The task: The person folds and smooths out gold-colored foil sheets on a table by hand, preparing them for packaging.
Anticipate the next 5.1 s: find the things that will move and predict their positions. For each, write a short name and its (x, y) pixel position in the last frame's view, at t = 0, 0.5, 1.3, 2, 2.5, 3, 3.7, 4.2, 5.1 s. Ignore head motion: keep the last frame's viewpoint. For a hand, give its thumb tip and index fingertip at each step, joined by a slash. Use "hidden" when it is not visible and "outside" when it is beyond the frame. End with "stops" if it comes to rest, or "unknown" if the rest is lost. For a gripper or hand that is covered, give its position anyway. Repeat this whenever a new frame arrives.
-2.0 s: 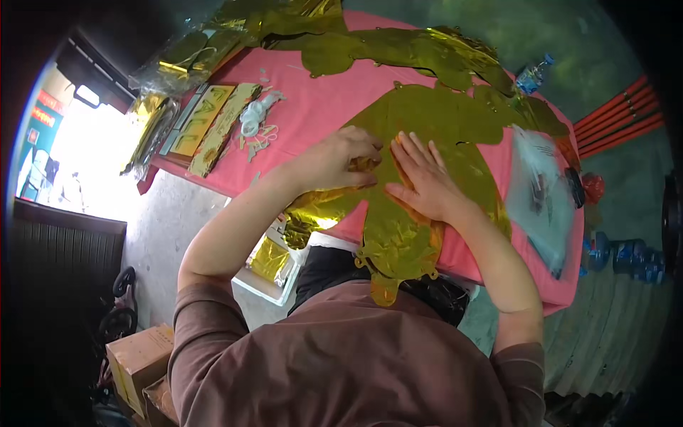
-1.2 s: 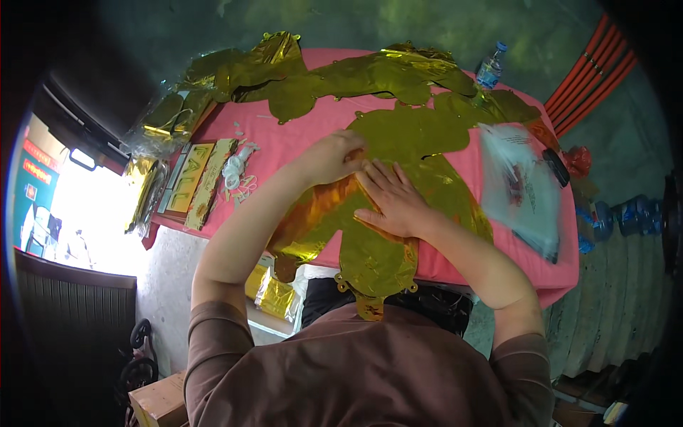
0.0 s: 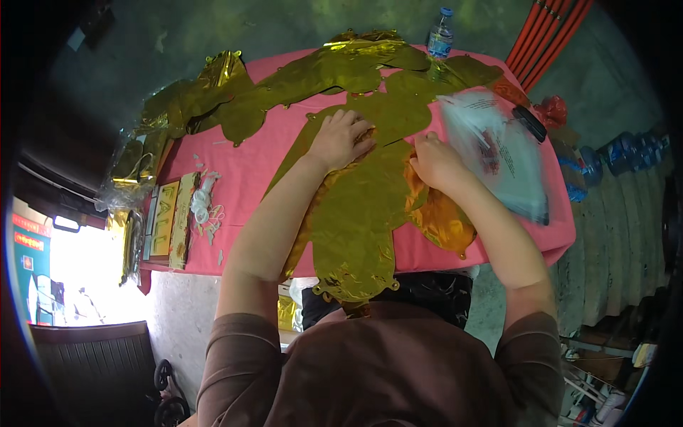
gold foil balloon sheet: (368, 187) (366, 186) (349, 205) (343, 203) (341, 198) (338, 196) (339, 193) (331, 200) (344, 190)
left hand: (371, 143)/(370, 126) (370, 142)/(370, 126) (345, 143)/(352, 133) (352, 136)/(349, 133) (346, 128)/(351, 121) (366, 128)/(367, 116) (342, 109)/(337, 93) (287, 175)/(268, 166) (357, 230)/(345, 213)
right hand: (412, 157)/(420, 146) (412, 147)/(419, 145) (312, 190)/(296, 166) (369, 181)/(374, 145) unknown

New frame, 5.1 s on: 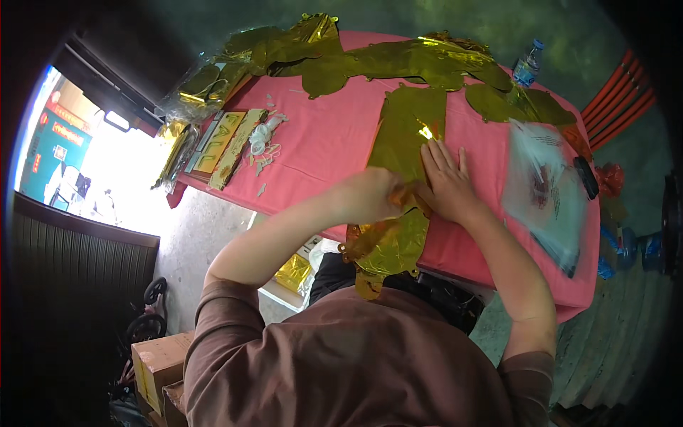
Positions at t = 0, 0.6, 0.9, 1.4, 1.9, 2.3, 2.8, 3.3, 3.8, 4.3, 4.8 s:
gold foil balloon sheet: (400, 171) (399, 178) (401, 180) (400, 181) (401, 182) (396, 182) (401, 182) (403, 184) (405, 181) (402, 179) (410, 127)
left hand: (400, 210)/(395, 191) (375, 139)/(367, 133) (391, 162)/(387, 125) (389, 171)/(395, 130) (369, 239)/(383, 189) (339, 238)/(367, 190) (351, 223)/(378, 180) (371, 185)/(386, 173) (371, 180)/(382, 171) (374, 188)/(388, 178) (387, 146)/(391, 148)
right hand: (418, 181)/(428, 146) (425, 184)/(427, 145) (424, 185)/(427, 145) (414, 183)/(429, 144) (411, 186)/(429, 143) (411, 187)/(430, 145) (415, 188)/(430, 146) (416, 193)/(430, 149) (452, 184)/(430, 160) (431, 200)/(412, 187) (436, 149)/(434, 148)

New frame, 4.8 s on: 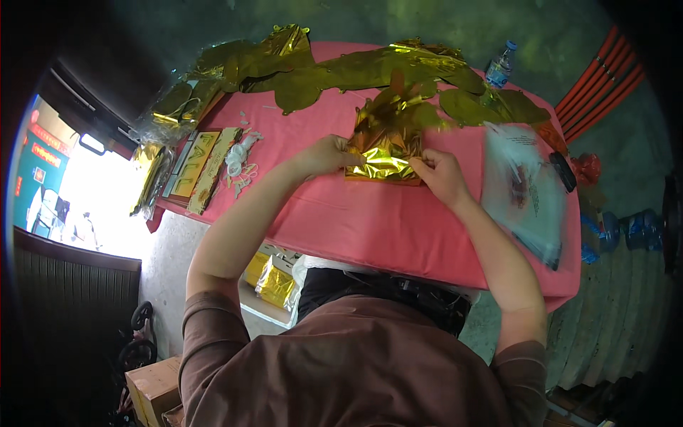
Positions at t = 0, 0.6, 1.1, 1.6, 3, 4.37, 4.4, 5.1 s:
left hand: (363, 159)/(366, 161) (357, 156)/(353, 148) (376, 201)/(386, 169) (377, 201)/(387, 169) (344, 160)/(360, 147) (360, 143)/(358, 122) (360, 143)/(360, 122) (341, 157)/(355, 147)
right hand: (412, 159)/(409, 158) (411, 161)/(416, 170) (411, 163)/(417, 171) (390, 168)/(392, 151) unknown

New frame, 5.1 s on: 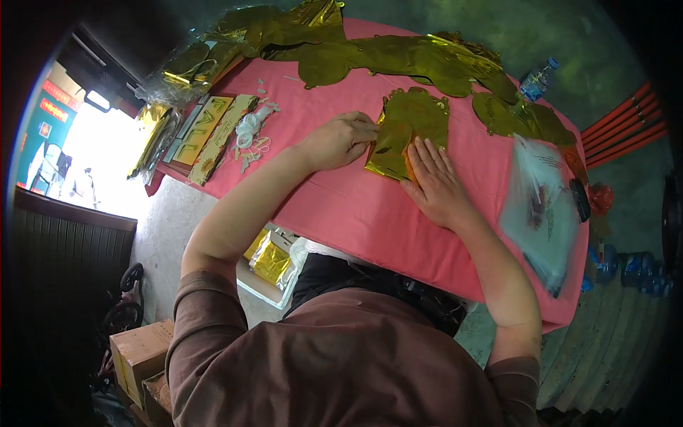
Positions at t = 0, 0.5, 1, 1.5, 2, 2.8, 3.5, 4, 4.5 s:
left hand: (362, 143)/(379, 135) (361, 139)/(378, 123) (358, 140)/(375, 130) (363, 143)/(377, 134) (369, 137)/(384, 120) (383, 133)/(383, 101) (366, 144)/(375, 135) (363, 146)/(375, 137) (368, 150)/(380, 144)

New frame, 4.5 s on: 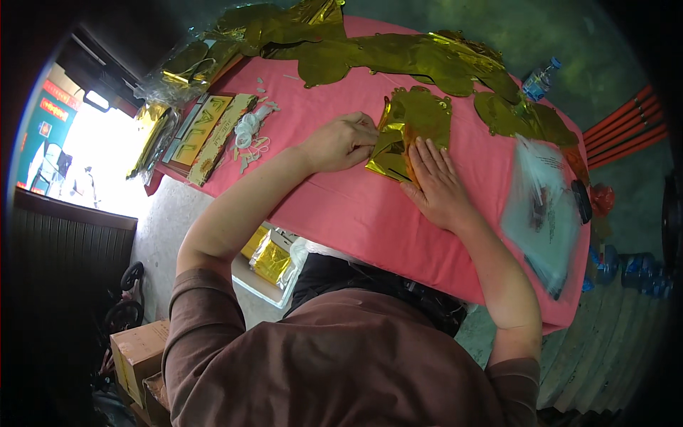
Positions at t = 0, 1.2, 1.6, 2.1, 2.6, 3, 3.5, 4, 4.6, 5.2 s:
left hand: (368, 150)/(380, 143) (386, 129)/(383, 114) (390, 123)/(383, 123) (382, 119)/(381, 111) (393, 177)/(409, 149) (390, 186)/(408, 152) stops

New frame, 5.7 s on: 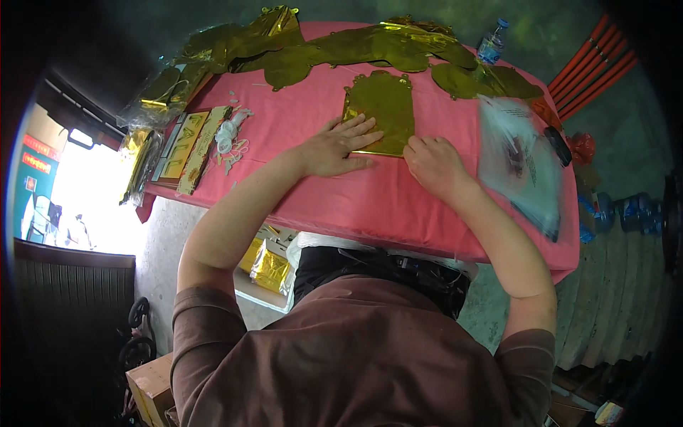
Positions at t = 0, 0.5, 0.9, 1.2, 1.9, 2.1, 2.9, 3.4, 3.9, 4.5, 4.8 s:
gold foil balloon sheet: (380, 114) (384, 127) (380, 150) (381, 152) stops
left hand: (370, 166)/(379, 133) (362, 172)/(369, 157) (363, 205)/(368, 194) (366, 209)/(372, 194) (342, 173)/(348, 160) (343, 174)/(350, 163) (353, 159)/(357, 130) (335, 155)/(344, 133) (334, 168)/(351, 152) (340, 174)/(350, 163) (352, 156)/(354, 147)
right hand: (414, 161)/(414, 160) (417, 183)/(418, 182) (404, 183)/(404, 170) (391, 180)/(393, 144) unknown

